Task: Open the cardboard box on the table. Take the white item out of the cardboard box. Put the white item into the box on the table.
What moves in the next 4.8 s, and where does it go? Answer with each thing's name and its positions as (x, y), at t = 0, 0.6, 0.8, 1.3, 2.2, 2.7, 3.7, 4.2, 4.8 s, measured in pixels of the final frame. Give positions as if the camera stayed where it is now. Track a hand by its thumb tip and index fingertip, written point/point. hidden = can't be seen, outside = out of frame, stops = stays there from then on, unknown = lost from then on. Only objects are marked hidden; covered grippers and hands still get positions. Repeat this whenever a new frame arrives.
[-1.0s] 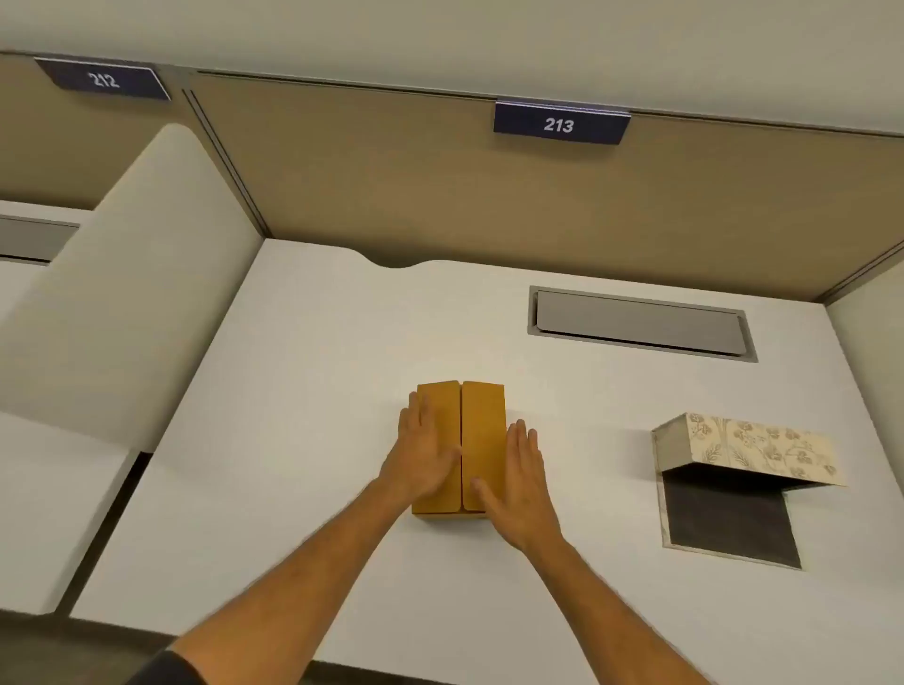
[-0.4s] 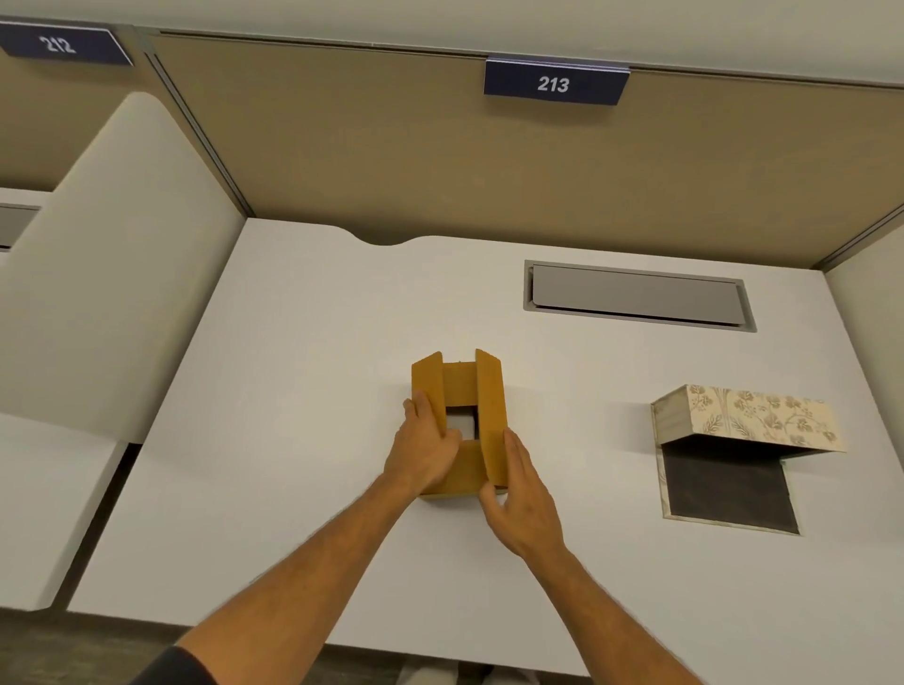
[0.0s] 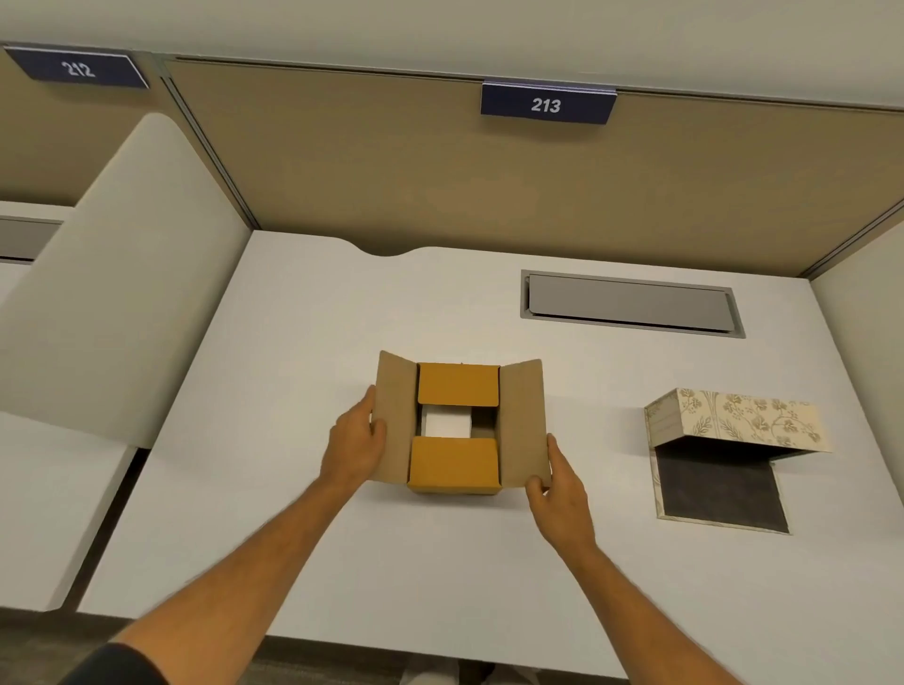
white stack of tissues: (446, 422) (446, 422) (446, 422) (446, 422) (451, 426) (444, 429) (460, 421) (540, 446) (760, 472)
left hand: (374, 418)/(373, 386) (433, 467)/(455, 418) (435, 464)/(455, 413) (448, 452)/(459, 449) (431, 434)/(434, 395) (417, 435)/(424, 401) (453, 397)/(451, 399) (521, 389)/(506, 380) (702, 460)/(682, 447)
right hand: (536, 476)/(552, 436) (507, 431)/(501, 401) (482, 415)/(465, 376) (473, 371)/(467, 365) (447, 437)/(463, 437) (432, 439)/(452, 440) (461, 416)/(464, 417) (552, 447)/(542, 442) (827, 481)/(794, 462)

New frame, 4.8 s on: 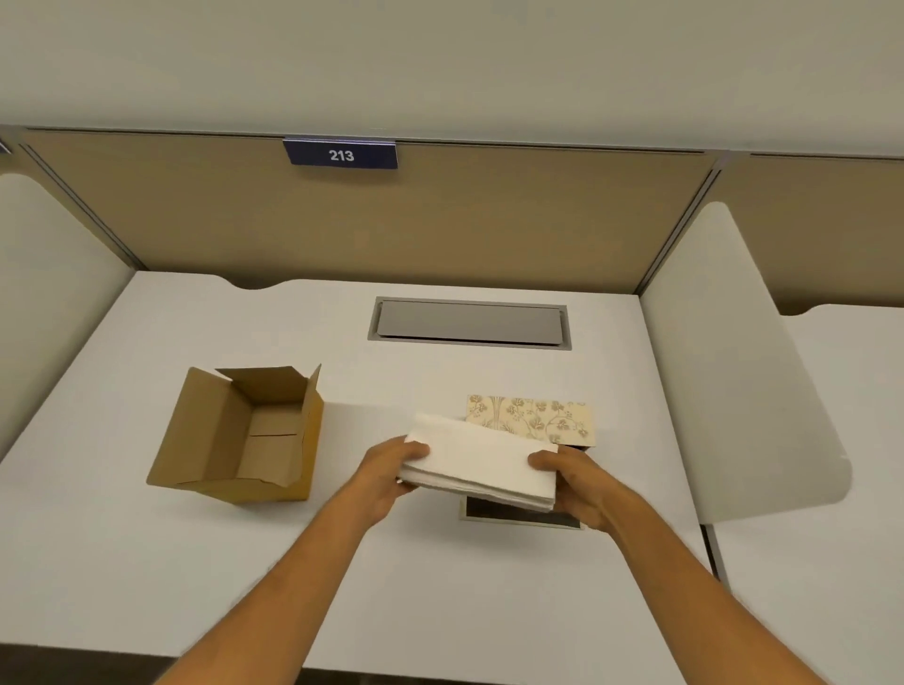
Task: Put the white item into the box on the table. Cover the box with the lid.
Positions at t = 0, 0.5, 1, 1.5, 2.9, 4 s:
white stack of tissues: (480, 460) (529, 478) (522, 477) (524, 478) (527, 474) hidden
floral tissue box lid: (530, 419) (530, 419) (530, 419) (530, 419) (528, 421) (527, 480)
left hand: (427, 451)/(426, 443) (478, 483)/(483, 470) (473, 478)/(471, 463) (469, 478)/(477, 466) (466, 411)/(465, 405) (439, 491)/(462, 484)
right hand: (526, 465)/(520, 452) (576, 488)/(575, 479) (567, 483)/(570, 472) (567, 488)/(577, 472) (596, 428)/(595, 425) (616, 527)/(589, 502)

